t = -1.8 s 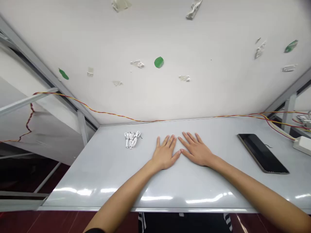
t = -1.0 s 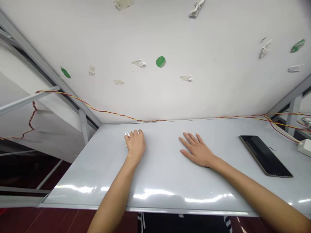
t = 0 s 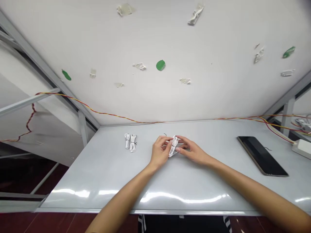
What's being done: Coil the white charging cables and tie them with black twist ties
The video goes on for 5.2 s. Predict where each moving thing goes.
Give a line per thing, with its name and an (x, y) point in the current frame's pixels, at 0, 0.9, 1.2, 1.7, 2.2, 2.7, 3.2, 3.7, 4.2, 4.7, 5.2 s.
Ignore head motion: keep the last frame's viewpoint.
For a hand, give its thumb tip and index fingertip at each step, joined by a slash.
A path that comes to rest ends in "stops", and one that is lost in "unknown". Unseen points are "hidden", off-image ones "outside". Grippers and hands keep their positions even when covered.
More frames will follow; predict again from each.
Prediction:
white charging cable: (173, 146) (173, 147) (175, 146) (177, 148) (179, 146) (178, 146) (177, 147) (177, 147) (177, 152) (172, 153) (172, 152)
black twist tie: (173, 146) (174, 148) (175, 145) (176, 146) (177, 148) (178, 149) (188, 136) (200, 134) (205, 135) stops
left hand: (172, 142)/(174, 140) (174, 145)/(171, 137) (176, 147)/(176, 145) (177, 148)/(172, 141) (181, 152)/(182, 146) (178, 153)/(180, 148) (176, 150)/(178, 148) (176, 150)/(177, 147) (177, 152)/(178, 152) (142, 139)/(141, 138) (139, 144)/(143, 140)
right hand: (177, 150)/(175, 137) (177, 152)/(177, 146) (178, 150)/(177, 146) (180, 146)/(176, 147) (180, 146)/(179, 144) (181, 151)/(177, 150) (190, 139)/(190, 140) (198, 135)/(198, 137) (178, 153)/(175, 142) (174, 164)/(172, 149) (176, 158)/(175, 146)

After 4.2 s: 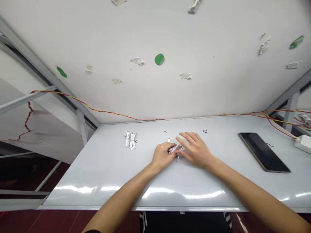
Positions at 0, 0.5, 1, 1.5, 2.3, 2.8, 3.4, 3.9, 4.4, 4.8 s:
white charging cable: (177, 150) (172, 150) (173, 150) (170, 150) (190, 132) (186, 137) (210, 133) stops
white charging cable: (133, 140) (133, 138) (133, 136) (143, 136) (162, 136) (168, 143) (175, 144) (179, 142) (178, 144) (180, 149)
black twist tie: (134, 140) hidden hidden hidden hidden hidden (176, 145) (179, 142) (178, 145) (180, 149)
left hand: (178, 150)/(179, 149) (142, 137)/(141, 136) (139, 142)/(143, 137) (144, 142)/(149, 137) (163, 141)/(169, 136) (170, 143)/(174, 136) (175, 145)/(171, 133) (174, 148)/(179, 146) (175, 149)/(178, 149) (180, 148)/(178, 153)
right hand: (179, 151)/(176, 140) (175, 161)/(172, 147) (177, 155)/(175, 144) (173, 159)/(166, 148) (189, 138)/(188, 127) (189, 137)/(184, 136) (183, 140)/(179, 133) (182, 144)/(178, 140) (179, 148)/(176, 141) (181, 147)/(181, 153)

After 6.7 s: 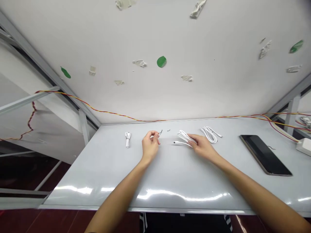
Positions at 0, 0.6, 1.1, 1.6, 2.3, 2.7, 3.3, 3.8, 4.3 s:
white charging cable: (185, 138) (198, 134) stops
white charging cable: (128, 139) (128, 139) (145, 139) (166, 139) (180, 149) (179, 146) (180, 146) stops
black twist tie: (160, 133) (176, 148) (199, 141) (224, 132) stops
black twist tie: (128, 138) (128, 138) hidden hidden (177, 146) (178, 146) (179, 147) (181, 148) (178, 147)
left hand: (158, 134)/(159, 136) (173, 149)/(178, 150) (137, 140)/(138, 132) (167, 141)/(167, 136) (174, 148)/(177, 147) (172, 148)/(177, 147) (179, 149)/(180, 152) (180, 149)/(181, 151) (176, 146)/(177, 150)
right hand: (188, 141)/(183, 138) (179, 150)/(175, 150) (214, 127)/(220, 133) (191, 134)/(190, 136) (181, 154)/(175, 145) (182, 151)/(176, 142) (181, 152)/(178, 146) (187, 142)/(181, 138) (183, 150)/(180, 150)

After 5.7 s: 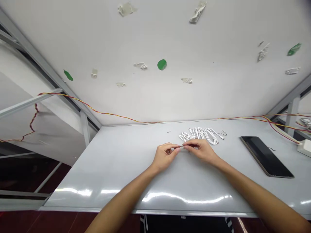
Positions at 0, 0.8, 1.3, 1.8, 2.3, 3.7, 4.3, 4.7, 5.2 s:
white charging cable: (186, 137) (186, 137) (182, 147) (181, 146) (177, 148) (162, 151) (178, 154) (182, 146) (183, 145)
black twist tie: (181, 146) (226, 130) stops
left hand: (180, 149)/(181, 148) (178, 153)/(182, 150) (178, 155)/(180, 150) (177, 154)/(180, 154) (174, 143)/(174, 143) (115, 142)/(114, 141) (180, 147)/(181, 149) (180, 144)/(182, 138) (182, 147)/(184, 140)
right hand: (186, 146)/(183, 146) (191, 142)/(188, 141) (188, 150)/(182, 152) (184, 153)/(177, 154) (187, 145)/(185, 143) (219, 125)/(217, 125) (177, 148)/(178, 151) (182, 145)/(179, 140) (186, 140)/(184, 136)

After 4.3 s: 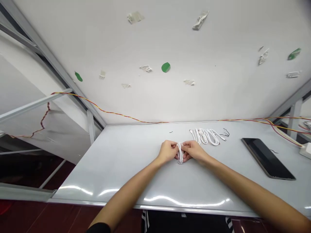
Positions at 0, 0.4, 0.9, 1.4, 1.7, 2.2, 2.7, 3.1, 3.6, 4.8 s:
white charging cable: (180, 153) (182, 146) (183, 145) (186, 148) (184, 146) (184, 145) (173, 141) (174, 142) (172, 142) (186, 163)
black twist tie: (226, 134) (226, 134) (226, 134) hidden hidden hidden (190, 148) (189, 144) stops
black twist tie: (227, 131) (227, 131) (227, 131) (227, 131) (226, 130) (227, 128) (186, 140) (184, 143) (182, 142) (181, 153)
left hand: (181, 147)/(183, 149) (181, 143)/(184, 138) (183, 147)/(186, 140) (190, 151)/(190, 156) (188, 149)/(190, 152) (187, 148)/(189, 149) (183, 145)/(180, 142) (179, 145)/(179, 146) (179, 143)/(178, 144) (197, 173)/(195, 160)
right hand: (178, 147)/(180, 151) (183, 144)/(181, 140) (187, 140)/(186, 136) (206, 127)/(204, 126) (227, 131)/(228, 132) (229, 128)/(228, 129) (188, 142)/(187, 143) (189, 142)/(186, 143) (186, 144)/(183, 143) (187, 152)/(184, 155)

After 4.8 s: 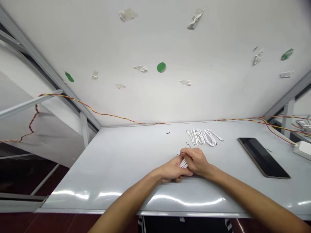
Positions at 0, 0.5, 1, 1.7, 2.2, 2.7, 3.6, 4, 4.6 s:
white charging cable: (184, 164) (186, 154) (185, 145) (175, 139) (180, 144) (179, 146) (178, 154) (181, 143) (183, 155)
black twist tie: (177, 155) (180, 149) (179, 144) (170, 138) (175, 142) (180, 145) (182, 151) (181, 148) (183, 150)
left hand: (194, 175)/(193, 160) (189, 154)/(183, 163) (183, 147)/(184, 155) (174, 141)/(172, 150) (179, 146)/(182, 151) (176, 152)/(182, 150) (184, 157)/(185, 157) (184, 150)/(184, 147) (180, 151)/(184, 154)
right hand: (184, 152)/(181, 156) (188, 147)/(183, 151) (184, 146)/(181, 135) (182, 146)/(179, 141) (184, 152)/(177, 153) (183, 148)/(176, 145) (185, 149)/(185, 153) (187, 147)/(184, 150) (182, 147)/(187, 152)

